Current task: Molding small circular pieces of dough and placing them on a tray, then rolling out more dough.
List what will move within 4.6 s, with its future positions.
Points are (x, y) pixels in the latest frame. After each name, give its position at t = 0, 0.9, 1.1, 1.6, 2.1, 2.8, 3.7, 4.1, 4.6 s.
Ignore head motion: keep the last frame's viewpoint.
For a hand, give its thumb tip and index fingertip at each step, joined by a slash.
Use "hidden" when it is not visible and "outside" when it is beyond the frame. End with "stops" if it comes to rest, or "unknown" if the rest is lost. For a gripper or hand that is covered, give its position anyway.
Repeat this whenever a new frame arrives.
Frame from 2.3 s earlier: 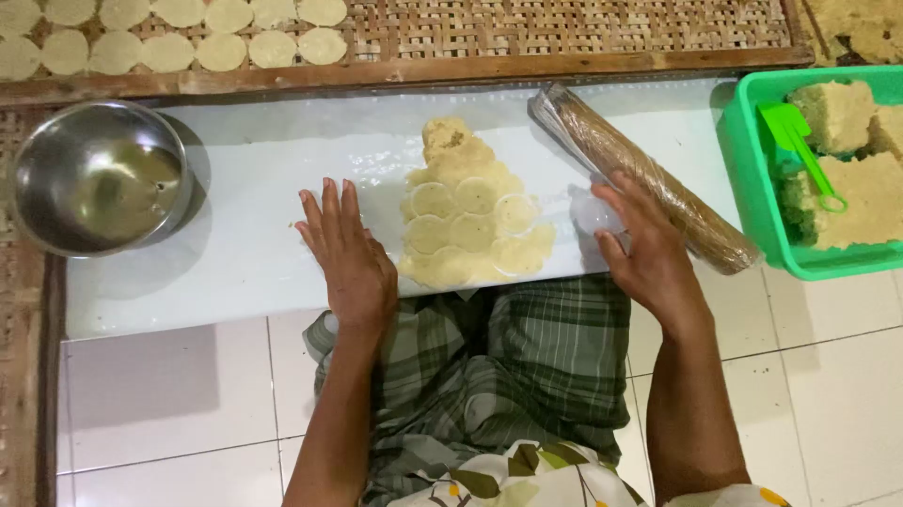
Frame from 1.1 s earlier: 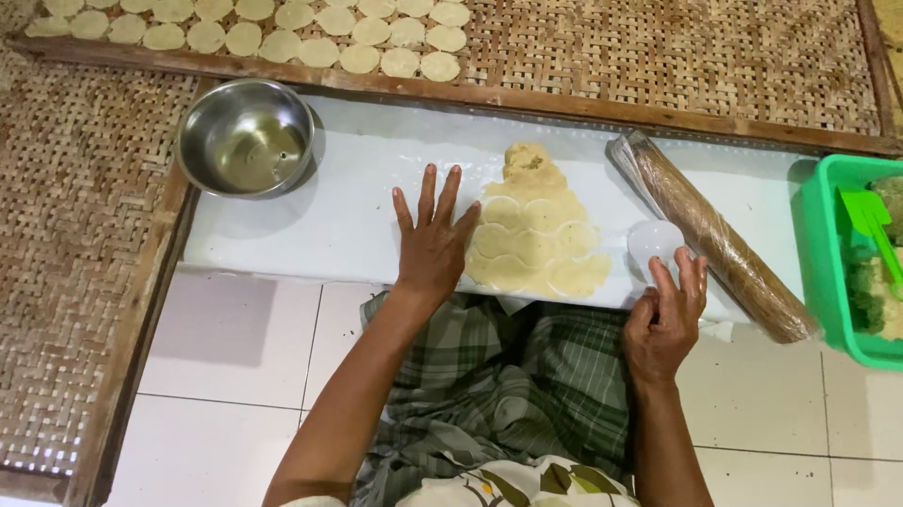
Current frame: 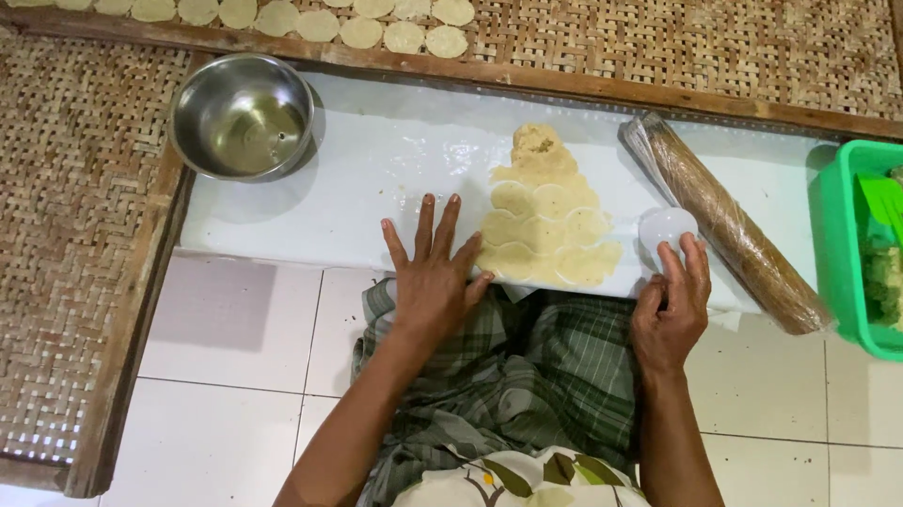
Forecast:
left hand: (490, 275)/(476, 238) (520, 159)/(523, 152) (539, 149)/(532, 148) (506, 134)/(515, 124) (484, 192)/(507, 174) (515, 172)/(545, 143) (494, 182)/(503, 174) (482, 213)/(490, 212) (437, 217)/(456, 206)
right hand: (660, 275)/(659, 242) (667, 271)/(669, 241) (667, 273)/(667, 243) (674, 274)/(673, 242) (670, 275)/(668, 245) (668, 269)/(663, 240) (664, 274)/(659, 243) (663, 276)/(660, 246) (588, 247)/(556, 219)

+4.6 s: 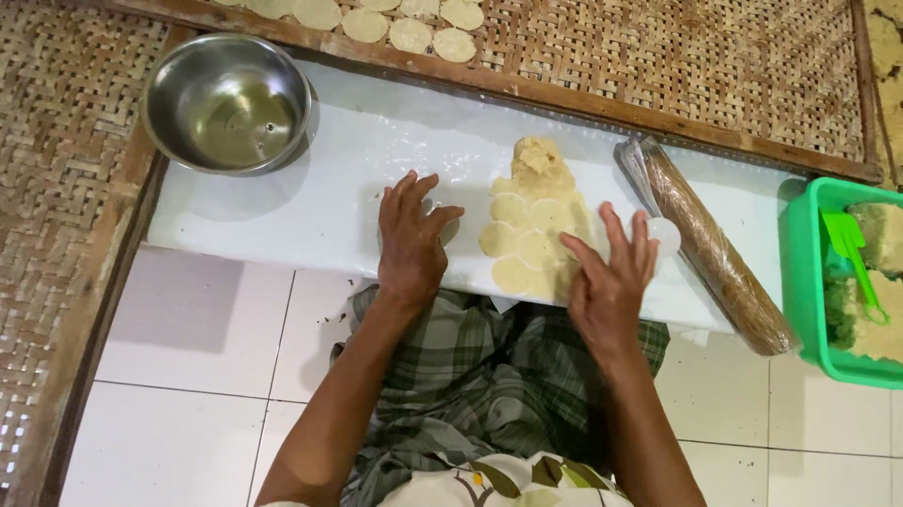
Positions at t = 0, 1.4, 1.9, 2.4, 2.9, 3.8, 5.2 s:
right hand: (588, 265)/(560, 236) (547, 246)/(530, 224) (533, 244)/(525, 229) (525, 233)/(522, 222) (563, 268)/(564, 255) (554, 294)/(552, 279) (573, 295)/(550, 277)

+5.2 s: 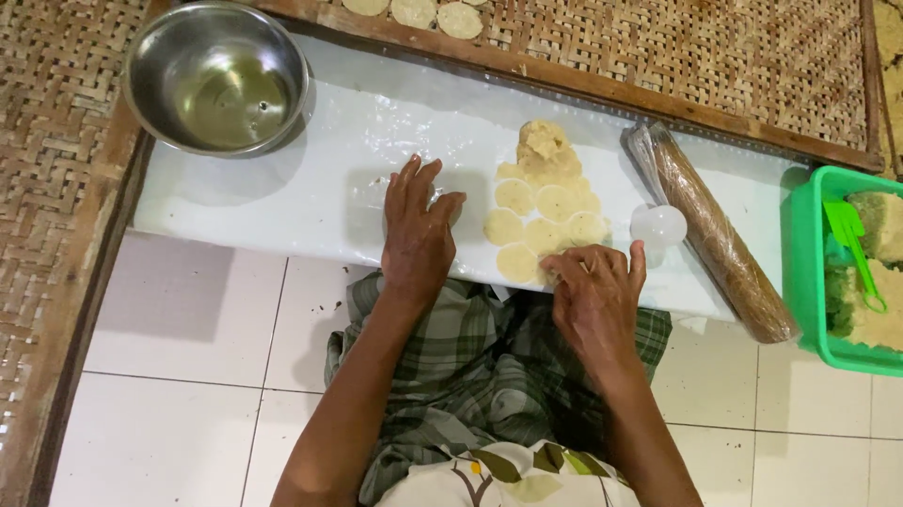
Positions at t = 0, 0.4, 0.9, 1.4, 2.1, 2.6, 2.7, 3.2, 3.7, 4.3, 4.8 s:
ragged dough scrap: hidden hidden hidden (605, 265) (610, 265) (606, 265) (606, 268) (620, 290) (662, 244) hidden hidden
right hand: (568, 284)/(547, 265) (561, 282)/(549, 275) (543, 279)/(551, 276) (568, 318)/(573, 308) (635, 279)/(638, 271) (621, 266)/(608, 248) (616, 267)/(607, 256) (644, 306)/(642, 293) (693, 259)/(684, 243) (571, 161)/(573, 154) (598, 236)/(567, 220)

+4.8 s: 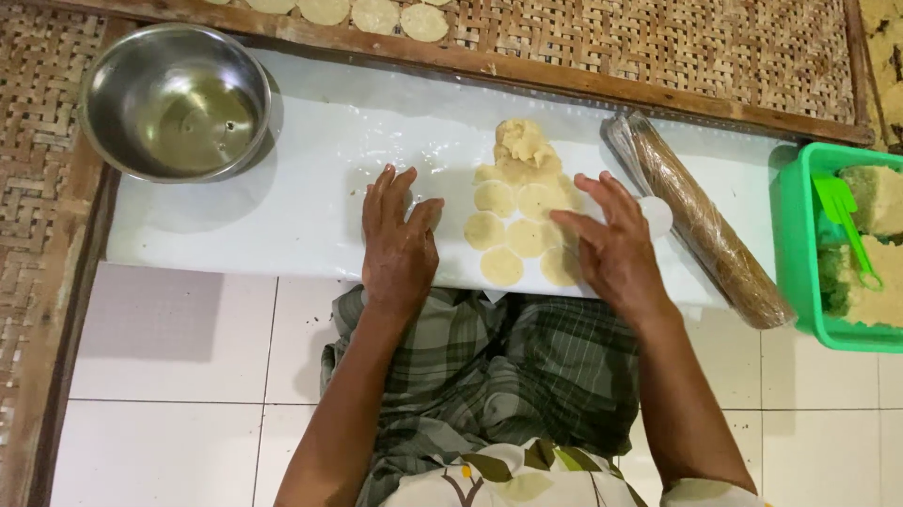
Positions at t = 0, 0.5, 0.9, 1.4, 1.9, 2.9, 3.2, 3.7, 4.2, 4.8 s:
right hand: (583, 232)/(550, 218) (572, 242)/(544, 230) (572, 243)/(543, 229) (583, 240)/(554, 225) (566, 242)/(544, 230) (562, 252)/(556, 247) (590, 250)/(585, 243) (568, 167)/(537, 145) (596, 172)/(555, 148) (611, 223)/(577, 197)

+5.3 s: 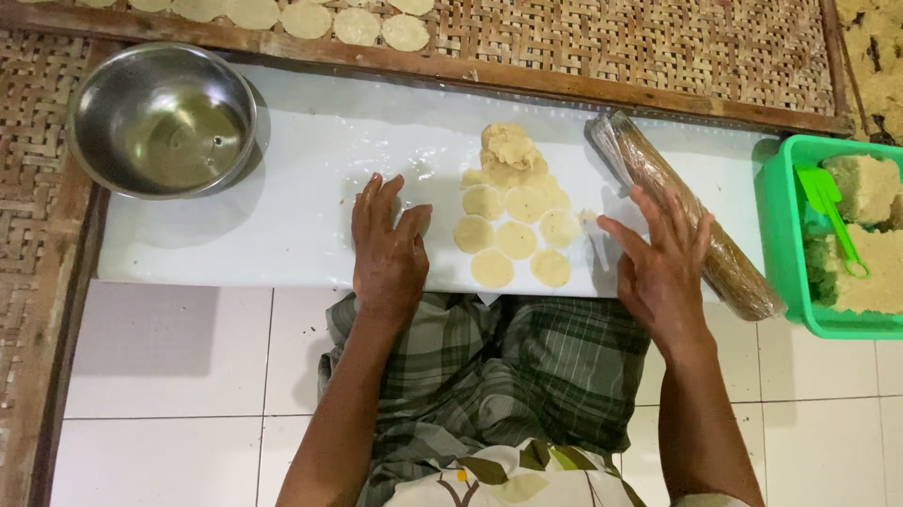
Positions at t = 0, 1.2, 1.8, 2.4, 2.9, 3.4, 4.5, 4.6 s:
round dough disc: (550, 268) (550, 268) (550, 268) (550, 268) (550, 268) (550, 268) (552, 260) (558, 245)
right hand: (627, 257)/(601, 225) (590, 219)/(567, 186) (554, 171)/(561, 161) (541, 152)/(530, 150) (551, 128)/(546, 125) (608, 219)/(609, 193) (570, 268)/(558, 234) (581, 253)/(573, 214)

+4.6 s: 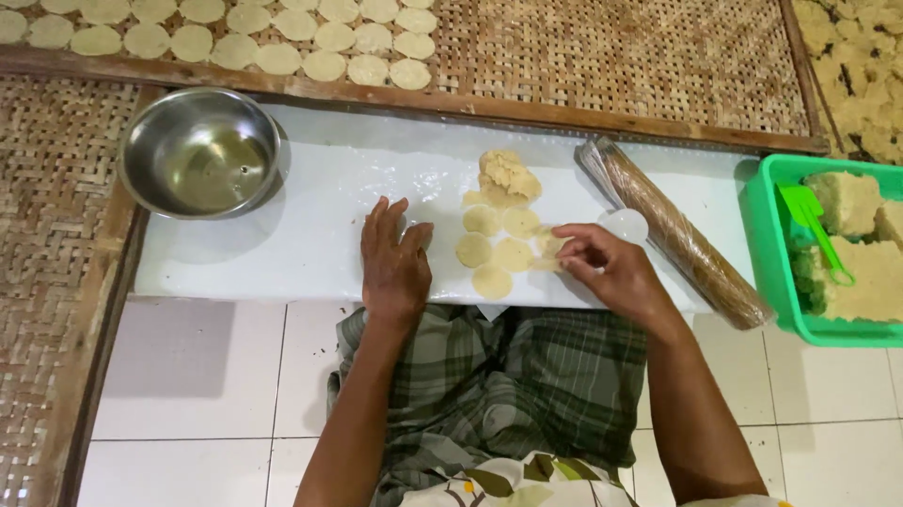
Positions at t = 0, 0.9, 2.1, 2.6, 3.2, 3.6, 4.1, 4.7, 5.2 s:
round dough disc: (547, 261) (488, 51) (465, 9) (464, 9) outside (465, 4) stops
round dough disc: (550, 239) (550, 239) (550, 239) (550, 239) (550, 239) (550, 239) (554, 239) (562, 236) (596, 182)
left hand: (418, 243)/(428, 229) (426, 240)/(435, 220) (427, 242)/(436, 220) (427, 243)/(438, 220) (430, 228)/(437, 207) (427, 225)/(437, 218) (419, 232)/(435, 223) stops
right hand: (569, 266)/(558, 232) (499, 34)/(490, 17) outside outside outside (583, 137)/(592, 122) (558, 260)/(553, 229) (580, 239)/(569, 207) (625, 178)/(609, 138)

